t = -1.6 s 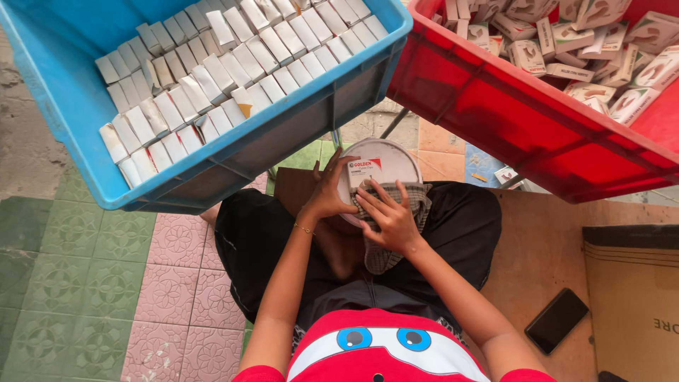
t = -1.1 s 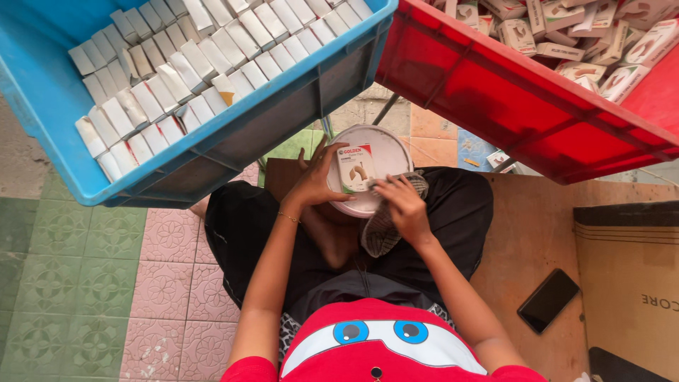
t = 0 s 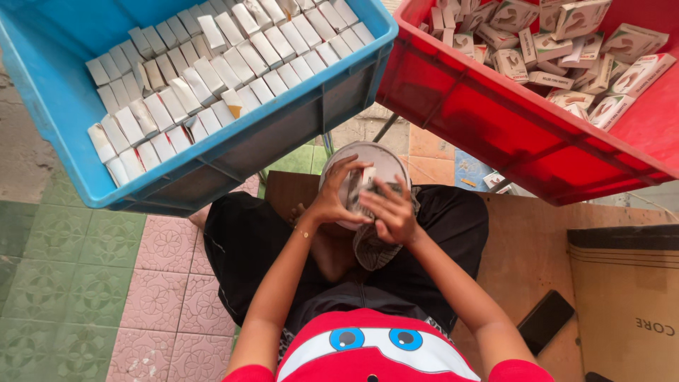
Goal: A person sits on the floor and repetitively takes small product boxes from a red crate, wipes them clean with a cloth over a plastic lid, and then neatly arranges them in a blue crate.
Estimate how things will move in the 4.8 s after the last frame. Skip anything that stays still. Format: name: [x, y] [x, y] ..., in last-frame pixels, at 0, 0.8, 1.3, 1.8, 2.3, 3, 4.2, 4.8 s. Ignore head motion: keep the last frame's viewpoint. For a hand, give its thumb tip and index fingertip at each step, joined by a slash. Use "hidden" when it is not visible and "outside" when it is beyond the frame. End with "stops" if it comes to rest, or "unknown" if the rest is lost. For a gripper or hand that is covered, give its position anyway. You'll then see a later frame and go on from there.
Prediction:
small white product box: [364, 191] [360, 178] [359, 176] [362, 174] [359, 177] [359, 176] [347, 176] [361, 178]
grey checkered cloth: [382, 231] [383, 223] [378, 224] [379, 225] [377, 220] [375, 227] [390, 217] [389, 219]
left hand: [371, 231]/[368, 172] [369, 211]/[361, 156] [367, 210]/[360, 157] [367, 209]/[361, 155] [369, 212]/[360, 157] [367, 213]/[358, 156] [352, 215]/[350, 155] [352, 210]/[348, 160]
right hand: [380, 232]/[361, 204] [372, 200]/[355, 180] [368, 197]/[350, 184] [363, 206]/[352, 189] [378, 190]/[362, 182] [372, 197]/[358, 195] [353, 218]/[350, 182] [350, 218]/[347, 191]

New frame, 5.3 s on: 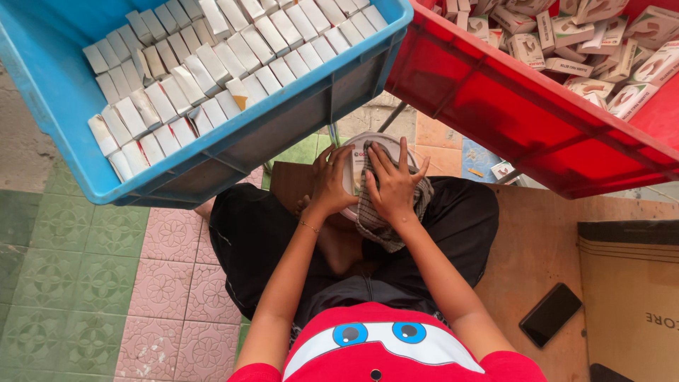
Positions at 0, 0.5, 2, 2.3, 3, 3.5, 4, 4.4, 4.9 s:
small white product box: [364, 172] [363, 172] [365, 174] [367, 173] [365, 171] [370, 169] [374, 164] [373, 165] [379, 171]
grey checkered cloth: [395, 202] [394, 202] [396, 206] [395, 204] [393, 205] [398, 209] [396, 213] [397, 209] [404, 223]
left hand: [363, 201]/[355, 153] [357, 200]/[354, 154] [366, 203]/[353, 155] [366, 205]/[354, 154] [366, 202]/[357, 151] [363, 203]/[357, 150] [369, 205]/[357, 152] [364, 205]/[358, 153] [387, 207]/[381, 145]
right hand: [363, 184]/[366, 158] [356, 195]/[355, 170] [367, 187]/[367, 162] [369, 186]/[375, 159] [369, 187]/[370, 161] [358, 201]/[356, 179] [382, 196]/[378, 174] [368, 195]/[373, 166] [419, 187]/[418, 175]

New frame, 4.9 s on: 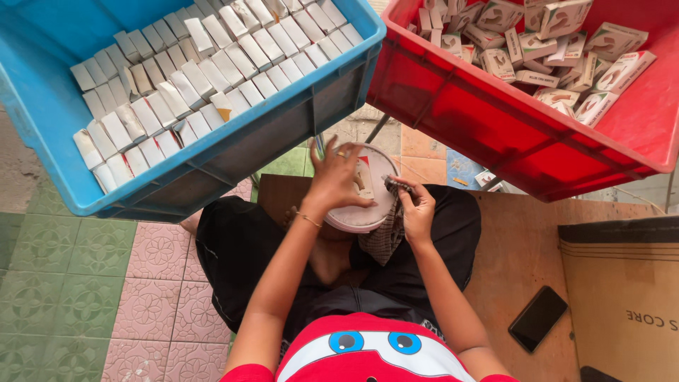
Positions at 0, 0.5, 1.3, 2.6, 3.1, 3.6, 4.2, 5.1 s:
small white product box: [361, 178] [349, 191] [348, 182] [350, 185] [359, 178] [360, 178] [360, 184] [346, 186]
left hand: [369, 213]/[361, 153] [355, 226]/[353, 172] [353, 220]/[349, 162] [352, 223]/[351, 162] [365, 219]/[362, 162] [363, 218]/[363, 160] [363, 219]/[365, 159] [340, 220]/[334, 168]
right hand: [400, 193]/[398, 181] [357, 211]/[345, 201] [359, 205]/[343, 187] [361, 196]/[346, 178] [362, 221]/[350, 193] [364, 212]/[351, 187] [372, 200]/[354, 183] [338, 212]/[335, 186]

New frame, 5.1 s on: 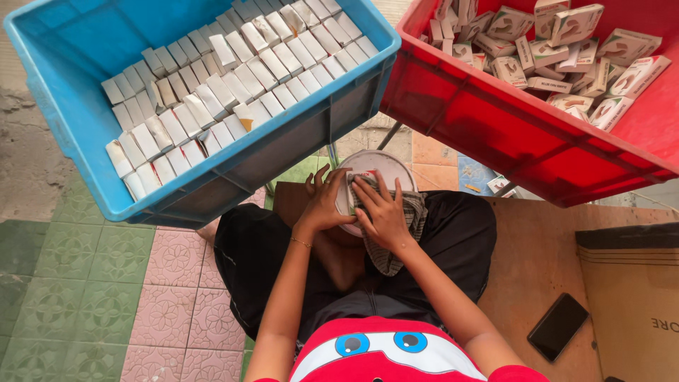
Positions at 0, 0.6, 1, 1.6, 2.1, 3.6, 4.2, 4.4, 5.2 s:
small white product box: [362, 192] [363, 191] [363, 191] [363, 190] [318, 160] outside [118, 9] [134, 25] [192, 47]
grey checkered cloth: [396, 228] [390, 229] [393, 223] [401, 221] [379, 221] stops
left hand: [357, 225]/[350, 174] [358, 227]/[354, 175] [364, 228]/[354, 174] [372, 211]/[339, 180] [334, 204]/[298, 174] outside [151, 1]/outside [161, 8]/outside [184, 20]/[190, 23]
right hand: [355, 217]/[351, 192] [350, 225]/[348, 195] [375, 197]/[377, 171] [367, 187]/[377, 169] [342, 199]/[338, 161] [154, 30]/[141, 6] [145, 41]/[134, 15] [137, 46]/[144, 30] [214, 51]/[187, 39]

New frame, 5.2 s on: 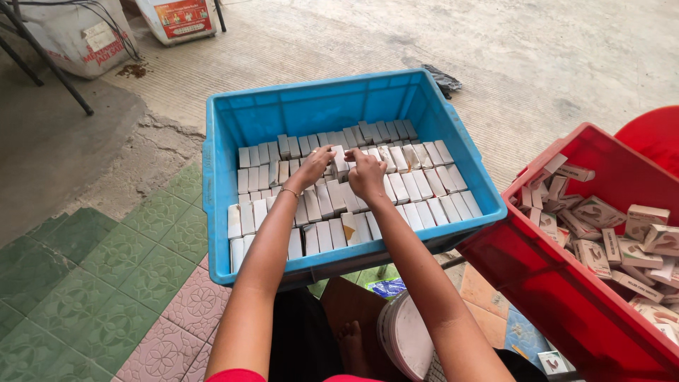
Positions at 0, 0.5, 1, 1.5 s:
left hand: [347, 146]/[343, 143] [358, 185]/[345, 147] [360, 184]/[351, 156] [358, 186]/[345, 156]
right hand: [356, 171]/[339, 155] [353, 175]/[338, 157] [342, 165]/[336, 156] [343, 163]/[336, 156]

